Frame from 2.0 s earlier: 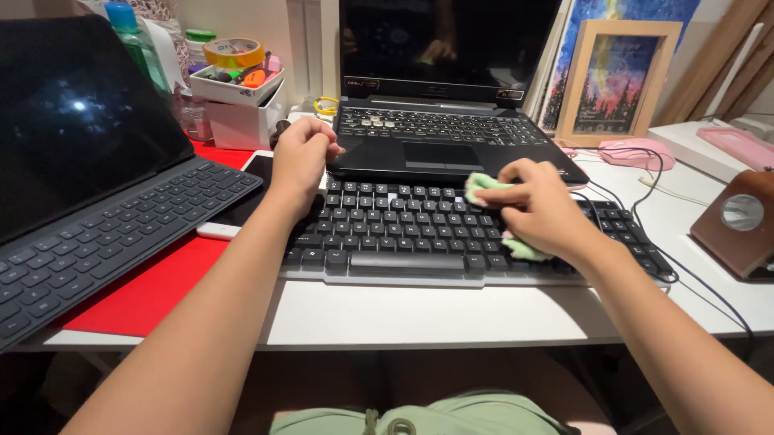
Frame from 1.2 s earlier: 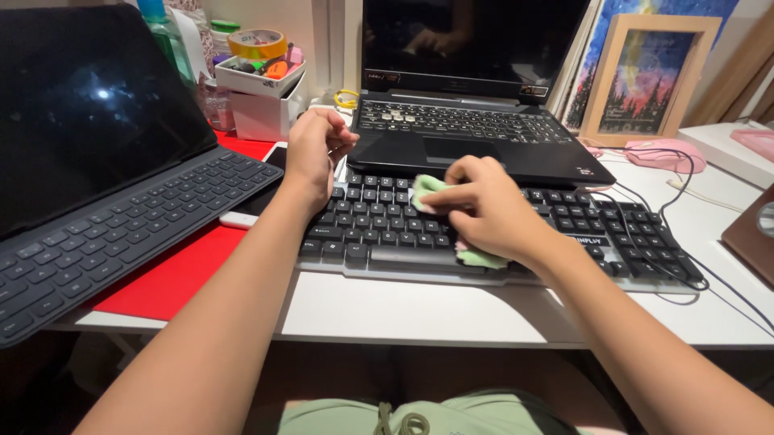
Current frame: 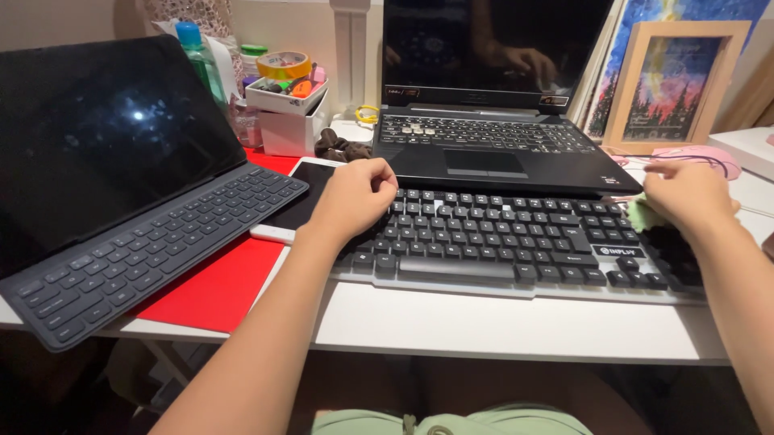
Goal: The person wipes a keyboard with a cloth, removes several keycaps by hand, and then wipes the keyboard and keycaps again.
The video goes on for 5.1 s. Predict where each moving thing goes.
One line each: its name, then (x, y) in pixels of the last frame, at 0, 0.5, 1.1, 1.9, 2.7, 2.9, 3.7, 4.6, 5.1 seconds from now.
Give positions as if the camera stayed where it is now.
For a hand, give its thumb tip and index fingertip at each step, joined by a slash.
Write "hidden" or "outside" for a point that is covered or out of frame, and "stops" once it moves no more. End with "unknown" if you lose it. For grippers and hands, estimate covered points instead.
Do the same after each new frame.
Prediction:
green and pink cloth: (647, 213) (687, 221) stops
left hand: (389, 181)/(390, 184) (394, 184)/(395, 185) (405, 187)/(403, 186) (391, 198)/(401, 193) (400, 206)/(404, 203) (401, 204)/(404, 203) (364, 203)/(354, 203) (394, 215)/(378, 203) (361, 182)/(365, 185)
right hand: (657, 184)/(649, 170) (601, 188)/(592, 177) (458, 219)/(439, 207) (437, 235)/(419, 218) (438, 237)/(417, 223) (438, 235)/(417, 222) (433, 235)/(417, 215) (386, 223)/(386, 204) (373, 216)/(373, 201)

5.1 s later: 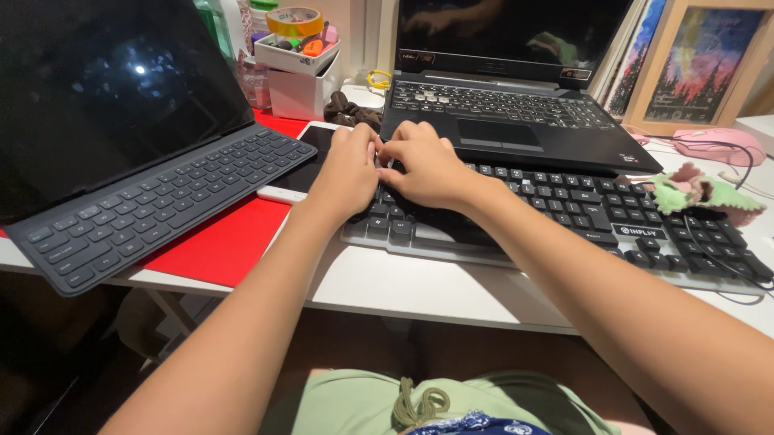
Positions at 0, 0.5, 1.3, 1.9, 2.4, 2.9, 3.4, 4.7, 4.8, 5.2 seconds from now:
left hand: (370, 144)/(375, 147) (365, 145)/(370, 146) (364, 145)/(370, 150) (363, 145)/(369, 148) (352, 138)/(367, 139) (367, 148)/(375, 146) (376, 152)/(383, 149) (371, 150)/(381, 151) stops
right hand: (381, 179)/(382, 165) (376, 175)/(375, 156) (372, 175)/(377, 156) (374, 173)/(377, 155) (379, 192)/(362, 182) (388, 190)/(390, 175) (418, 158)/(419, 155) (378, 183)/(387, 175) (377, 181)/(388, 176) (375, 175)/(374, 158)

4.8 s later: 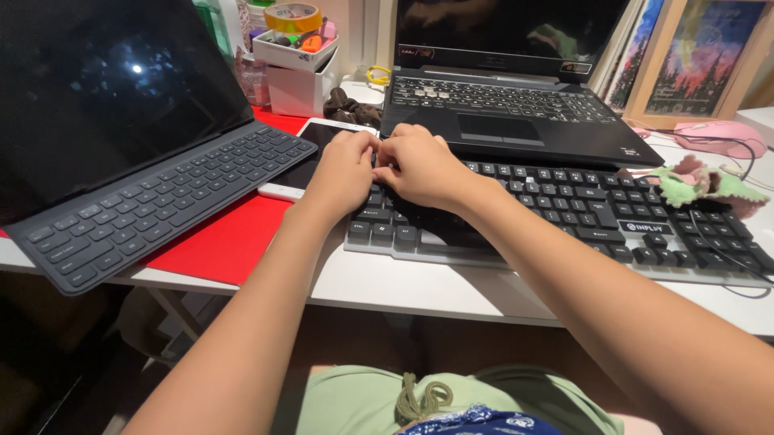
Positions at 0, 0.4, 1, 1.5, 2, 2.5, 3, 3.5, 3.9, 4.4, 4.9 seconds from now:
left hand: (368, 147)/(377, 149) (364, 147)/(370, 147) (369, 149)/(379, 147) (376, 143)/(384, 137) (377, 146)/(386, 140) (393, 159)/(390, 154) (381, 148)/(385, 142) (376, 147)/(389, 150) stops
right hand: (376, 178)/(386, 173) (373, 172)/(373, 155) (408, 122)/(421, 110) (421, 128)/(429, 112) (417, 124)/(420, 109) (416, 135)/(421, 115) (410, 154)/(407, 145) (390, 190)/(387, 176) (389, 188)/(392, 182) (382, 178)/(393, 167) (401, 182)/(393, 166)

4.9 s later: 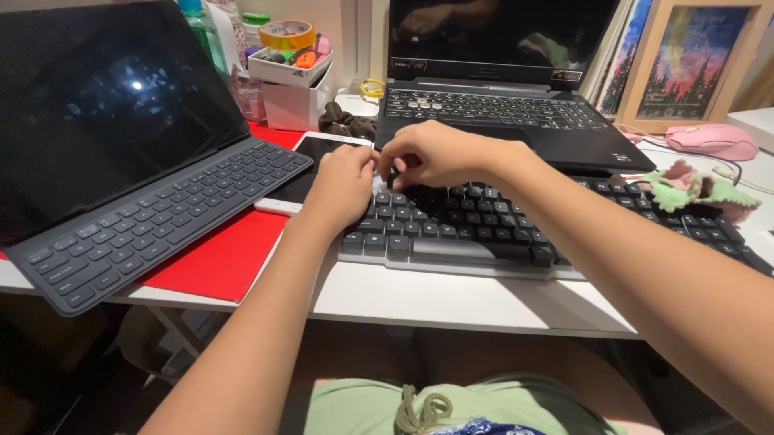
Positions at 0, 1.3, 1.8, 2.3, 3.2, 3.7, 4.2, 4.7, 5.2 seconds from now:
black keycap: (393, 176) (441, 123) (439, 127) (433, 134) stops
left hand: (370, 164)/(377, 163) (382, 150)/(393, 146) (381, 153)/(392, 150) (375, 158)/(389, 153) (378, 156)/(392, 152) (365, 175)/(397, 163) (365, 169)/(388, 157) (366, 173)/(387, 163) (365, 173)/(386, 163)
right hand: (396, 193)/(388, 177) (435, 135)/(438, 109) (438, 133)/(434, 115) (439, 137)/(429, 126) (438, 137)/(426, 121) (449, 127)/(434, 116) (409, 181)/(402, 176) (401, 199)/(397, 188) (391, 197)/(405, 188)

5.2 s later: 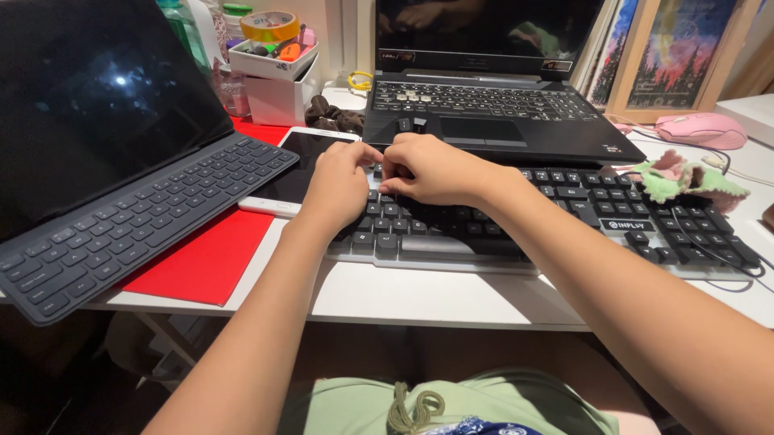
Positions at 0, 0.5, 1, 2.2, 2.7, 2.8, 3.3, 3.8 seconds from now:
black keycap: (398, 176) (398, 177) (397, 176) (394, 175) (389, 173) (390, 172) (386, 159) (405, 133)
left hand: (353, 169)/(375, 158) (354, 170)/(376, 159) (353, 169)/(375, 160) (356, 170)/(374, 163) (355, 169)/(373, 161) (355, 169)/(372, 162) (364, 165)/(375, 159) (397, 147)/(401, 126)
right hand: (380, 193)/(394, 183) (384, 189)/(390, 182) (387, 187)/(386, 181) (379, 188)/(401, 182) (380, 186)/(400, 182) (384, 184)/(399, 175) (378, 173)/(392, 161) (398, 140)/(412, 132)

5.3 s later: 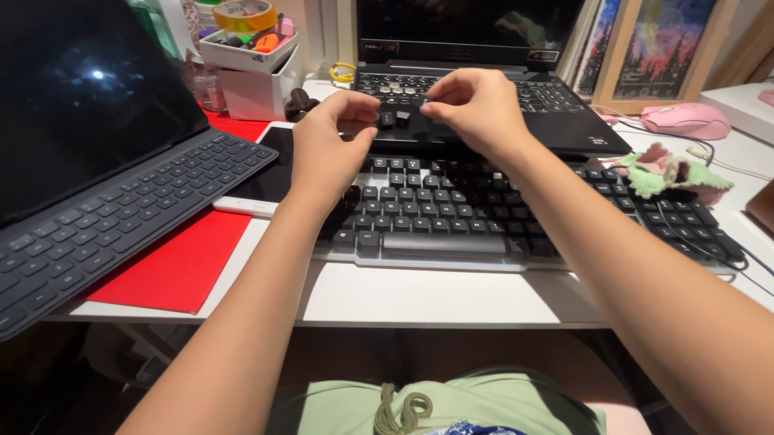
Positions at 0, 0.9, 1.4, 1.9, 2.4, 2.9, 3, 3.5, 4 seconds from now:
black keycap: (427, 104) (418, 120) (417, 118) (417, 118) (417, 118) hidden hidden hidden hidden
black keycap: (397, 179) (397, 179) (397, 179) (395, 178) (392, 176) (387, 160) (387, 161) (403, 115) (402, 123)
left hand: (372, 130)/(374, 106) (355, 131)/(363, 113) (367, 137)/(376, 123) (379, 154)/(388, 147) (375, 158)/(382, 150) (373, 158)/(379, 153) (376, 158)/(380, 153) (402, 147)/(404, 107) (409, 136)/(401, 116)
right hand: (426, 108)/(429, 98) (424, 123)/(429, 103) (396, 190)/(383, 176) (392, 195)/(395, 181) (385, 194)/(396, 182) (387, 169)/(391, 157) (389, 171)/(389, 161) (401, 122)/(412, 106) (409, 127)/(408, 120)

